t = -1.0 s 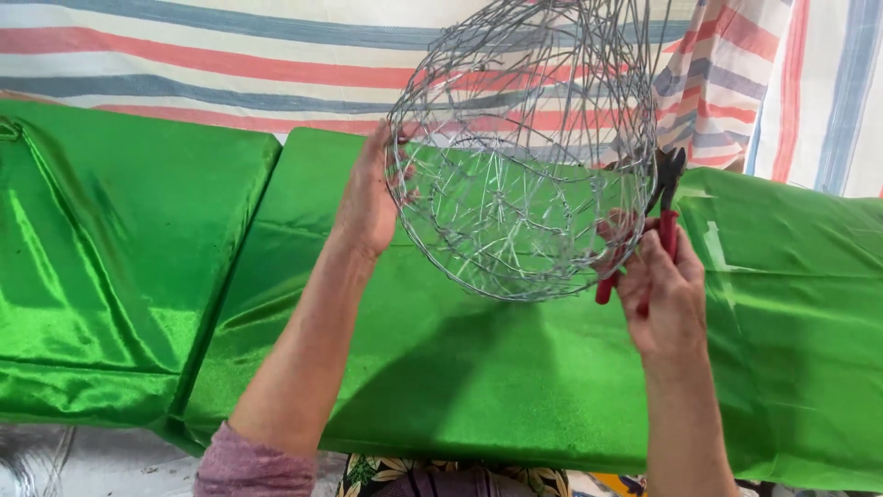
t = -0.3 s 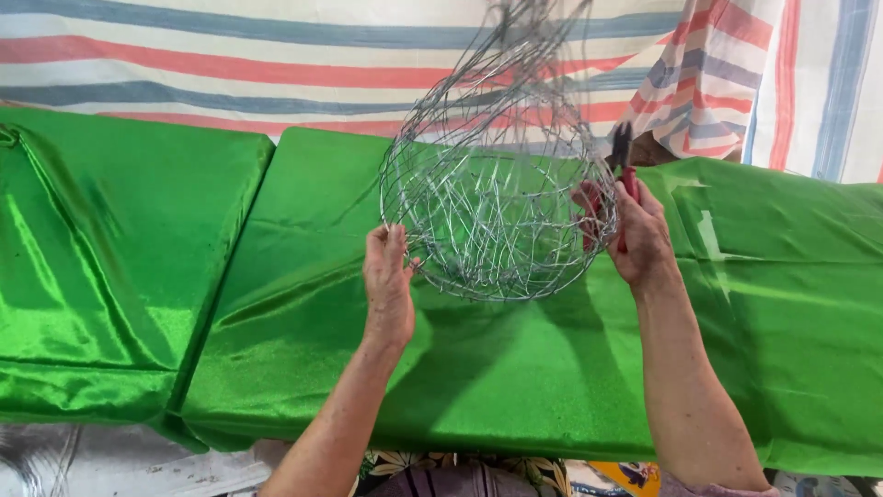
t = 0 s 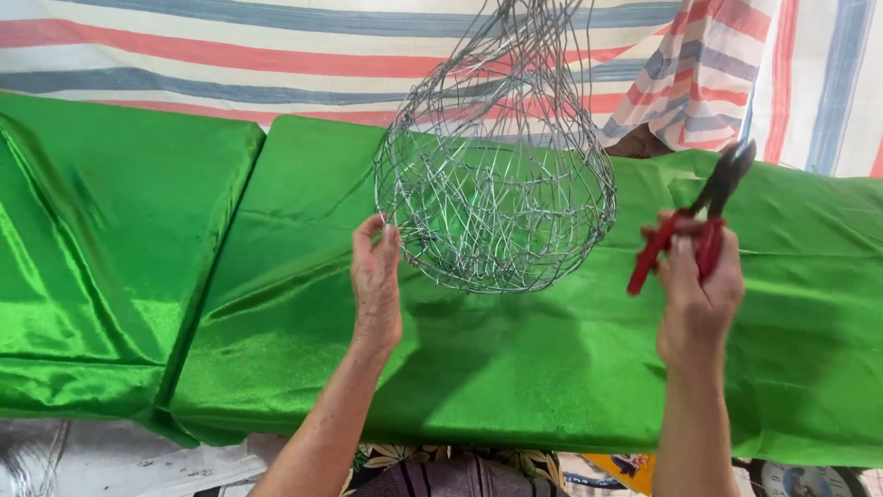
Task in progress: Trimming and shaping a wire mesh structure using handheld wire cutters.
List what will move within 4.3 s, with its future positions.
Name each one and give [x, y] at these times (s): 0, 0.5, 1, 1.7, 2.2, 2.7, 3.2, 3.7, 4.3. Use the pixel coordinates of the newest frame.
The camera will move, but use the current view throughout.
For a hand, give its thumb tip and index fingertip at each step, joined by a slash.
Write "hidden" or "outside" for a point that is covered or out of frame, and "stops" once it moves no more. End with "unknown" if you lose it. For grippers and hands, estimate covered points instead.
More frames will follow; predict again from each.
red-handled wire cutters: [697, 221] [535, 386] [482, 373] [435, 328] [445, 323] [440, 324] [444, 325] [463, 326] [456, 358]
left hand: [393, 235]/[381, 215] [446, 316]/[440, 292] [406, 278]/[409, 264] [405, 270]/[411, 253] [421, 271]/[421, 253] [411, 266]/[392, 241] [414, 266]/[389, 222] [410, 265]/[390, 225] [405, 263]/[382, 226]
right hand: [680, 241]/[681, 228] [543, 414]/[523, 407] [500, 394]/[477, 395] [447, 345]/[424, 341] [460, 325]/[442, 339] [457, 331]/[432, 339] [457, 330]/[437, 339] [484, 322]/[452, 334] [465, 381]/[461, 386]

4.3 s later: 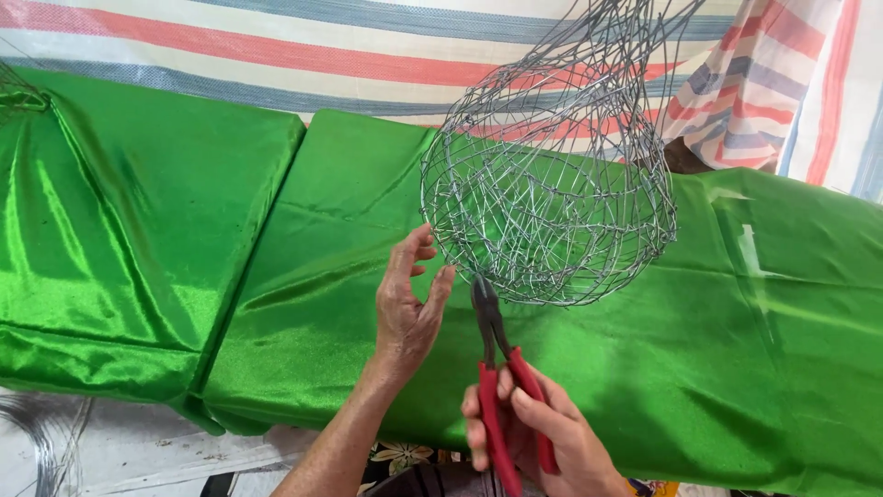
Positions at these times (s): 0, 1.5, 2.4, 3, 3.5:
red-handled wire cutters: [501, 370] [545, 332] [562, 348] [639, 402] [594, 415]
left hand: [448, 267]/[427, 227] [507, 255]/[505, 258] [514, 251]/[509, 251] [501, 285]/[504, 274] [498, 309]/[490, 287]
right hand: [510, 395]/[504, 399] [569, 345]/[537, 335] [589, 368]/[556, 362] [653, 436]/[632, 431] [611, 440]/[585, 427]

